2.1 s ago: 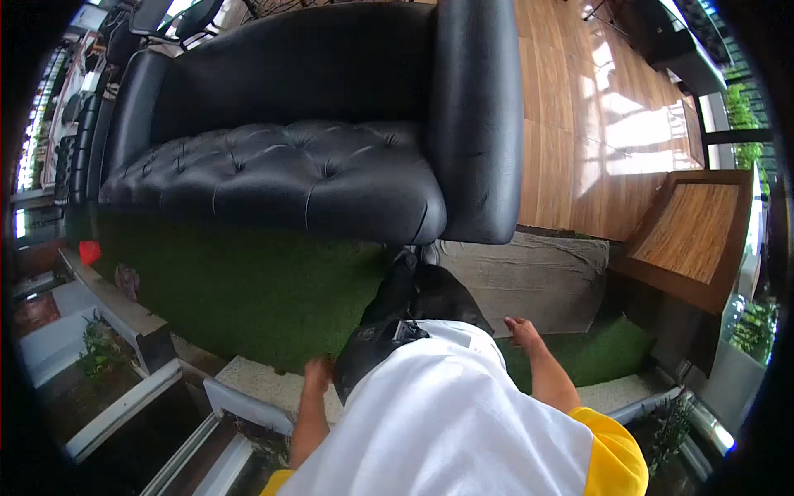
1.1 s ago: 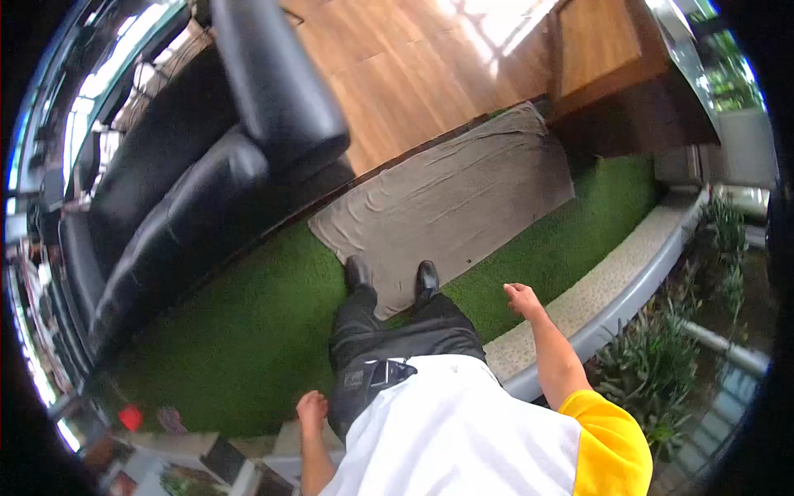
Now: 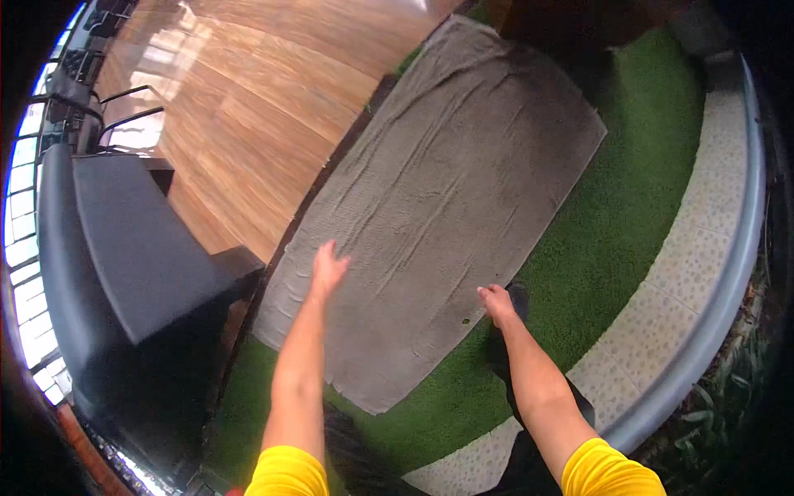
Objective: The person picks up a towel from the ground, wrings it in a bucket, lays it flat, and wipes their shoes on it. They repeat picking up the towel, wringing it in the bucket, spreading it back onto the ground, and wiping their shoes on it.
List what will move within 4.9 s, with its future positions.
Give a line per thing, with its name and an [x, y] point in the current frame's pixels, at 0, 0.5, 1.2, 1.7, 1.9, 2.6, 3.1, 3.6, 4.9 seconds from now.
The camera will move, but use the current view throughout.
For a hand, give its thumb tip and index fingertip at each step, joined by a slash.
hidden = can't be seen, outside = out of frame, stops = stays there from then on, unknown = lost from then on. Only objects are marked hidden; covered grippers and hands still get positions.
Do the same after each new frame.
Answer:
gray-brown towel: [428, 211] [448, 208] [470, 269] [276, 478] outside outside outside [224, 491] outside
left hand: [347, 258]/[333, 241] [362, 205]/[347, 198] [470, 342]/[457, 311] outside/[221, 494] outside outside outside outside outside
right hand: [479, 289]/[488, 286] [485, 278]/[497, 281] [449, 286]/[450, 291] [337, 493]/[353, 487] outside outside outside [208, 491]/[207, 485] unknown

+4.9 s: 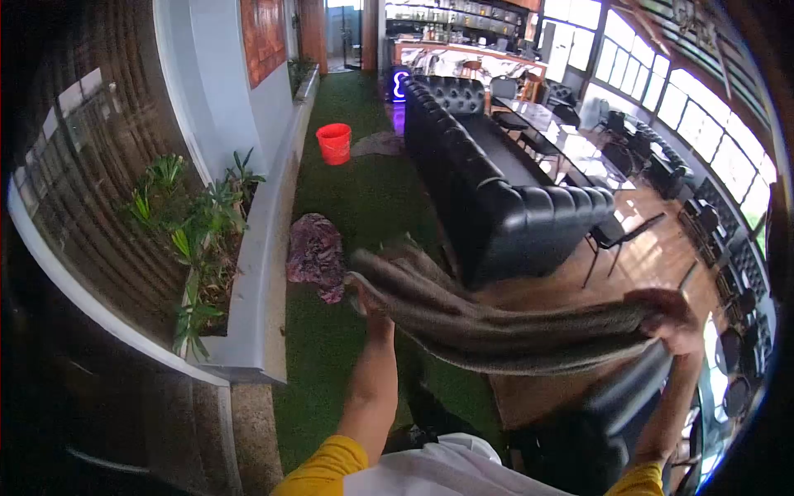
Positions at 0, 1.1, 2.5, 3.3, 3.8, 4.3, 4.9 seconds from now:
gray-brown towel: [509, 332] [384, 112] [352, 60] [334, 83] [332, 125] [330, 123] [330, 118]
left hand: [352, 283]/[379, 265] [395, 115]/[394, 115] [353, 63]/[353, 56] [321, 88]/[323, 90] [327, 126]/[326, 129] [324, 116]/[324, 119] [321, 118]/[320, 122]
right hand: [650, 334]/[635, 300] [390, 100]/[390, 105] [362, 67]/[360, 77] [343, 77]/[340, 75] [339, 122]/[338, 122] [345, 126]/[345, 129] [339, 117]/[338, 118]

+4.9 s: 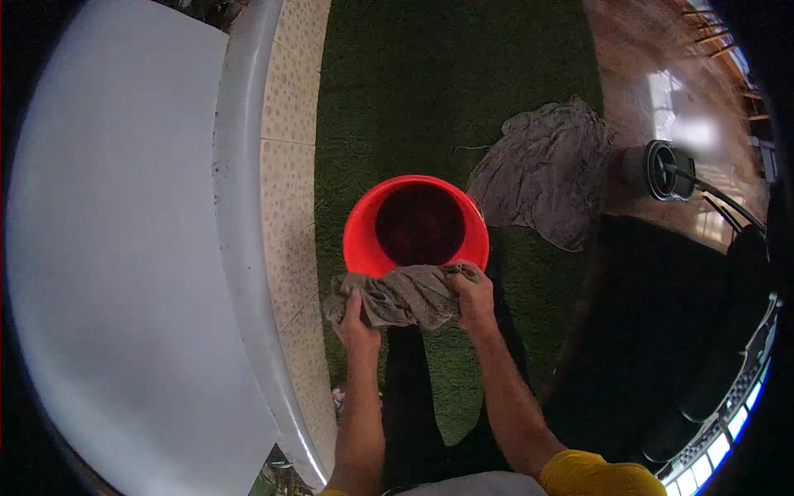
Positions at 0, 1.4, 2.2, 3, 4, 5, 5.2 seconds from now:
gray-brown towel: [407, 296] [412, 253] [406, 298] [415, 304] [413, 308] [396, 352] [403, 325]
left hand: [356, 294]/[356, 281] [404, 234]/[394, 226] [371, 303]/[346, 284] [438, 280]/[436, 272] [423, 329]/[407, 314] [415, 323]/[419, 316] [428, 302]/[427, 295]
right hand: [453, 278]/[451, 267] [425, 300]/[418, 291] [464, 289]/[457, 274] [393, 369]/[385, 356] [434, 298]/[396, 308] [377, 437]/[345, 414] [374, 391]/[355, 369]

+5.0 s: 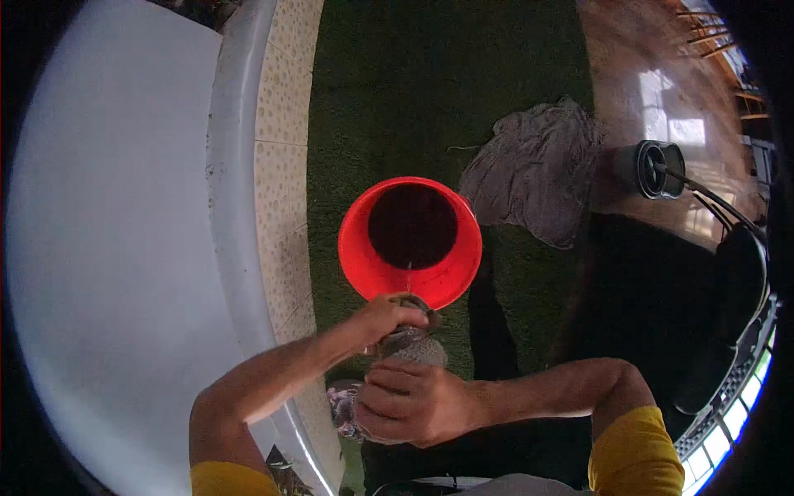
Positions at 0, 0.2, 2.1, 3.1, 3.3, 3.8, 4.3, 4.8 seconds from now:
gray-brown towel: [409, 347] [412, 320] outside outside outside outside outside outside
left hand: [425, 318]/[427, 312] [434, 298]/[432, 291] outside outside outside outside outside outside
right hand: [397, 432]/[366, 411] [388, 387]/[368, 367] [475, 493]/[484, 476] outside outside outside outside outside

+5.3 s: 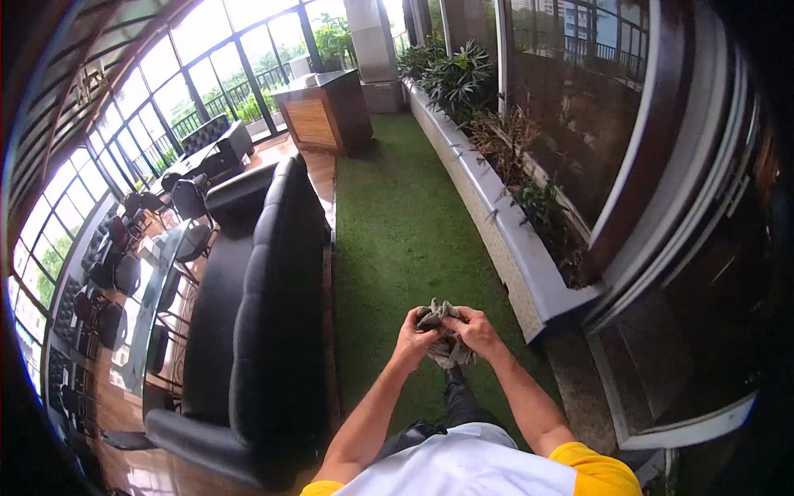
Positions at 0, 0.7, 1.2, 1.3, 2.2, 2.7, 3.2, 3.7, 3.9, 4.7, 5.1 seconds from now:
gray-brown towel: [444, 335] [359, 149] [363, 110] [365, 105] [350, 63] [346, 63] [350, 68] [347, 69] [344, 62] [360, 153] [366, 172]
left hand: [441, 328]/[429, 311] [343, 140]/[341, 136] [348, 103]/[346, 103] [349, 95]/[348, 95] [309, 32]/[308, 30] [298, 43]/[298, 42] [296, 50]/[295, 47] [296, 55]/[295, 53] [296, 58]/[296, 57] [321, 189]/[320, 188] [323, 221]/[322, 219]
right hand: [448, 319]/[446, 315] [370, 128]/[369, 128] [368, 98]/[371, 97] [371, 93]/[372, 92] [369, 59]/[373, 61] [371, 42]/[376, 42] [371, 35]/[377, 35] [368, 35]/[375, 35] [374, 38]/[378, 38] [393, 161]/[392, 163] [404, 185]/[402, 187]

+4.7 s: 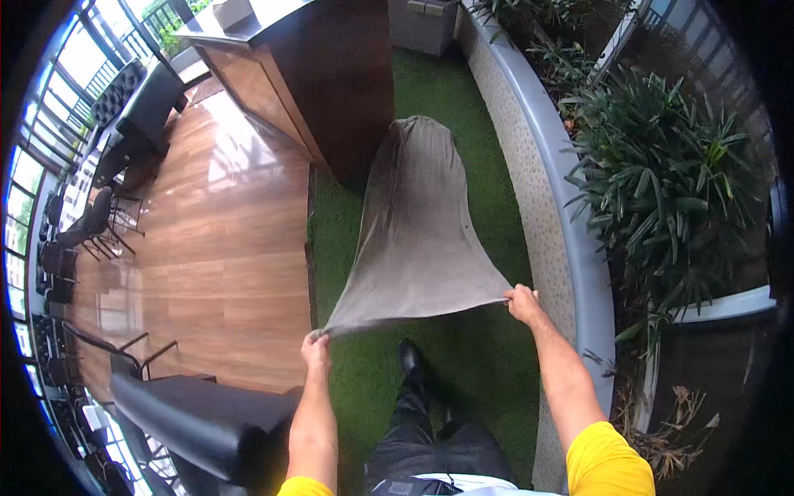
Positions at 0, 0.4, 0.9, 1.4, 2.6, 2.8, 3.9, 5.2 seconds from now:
gray-brown towel: [416, 236] [439, 313] [449, 359] [443, 374] [425, 285] stops
left hand: [325, 335]/[319, 330] [349, 416]/[347, 414] [371, 448]/[373, 447] [387, 467]/[385, 457] outside outside outside [372, 479]/[371, 474]
right hand: [511, 302]/[506, 300] [527, 378]/[519, 374] [518, 422]/[512, 418] [507, 445]/[503, 442] [537, 492]/[533, 488] [550, 474]/[546, 471] [547, 428]/[543, 426] [507, 344]/[507, 345]

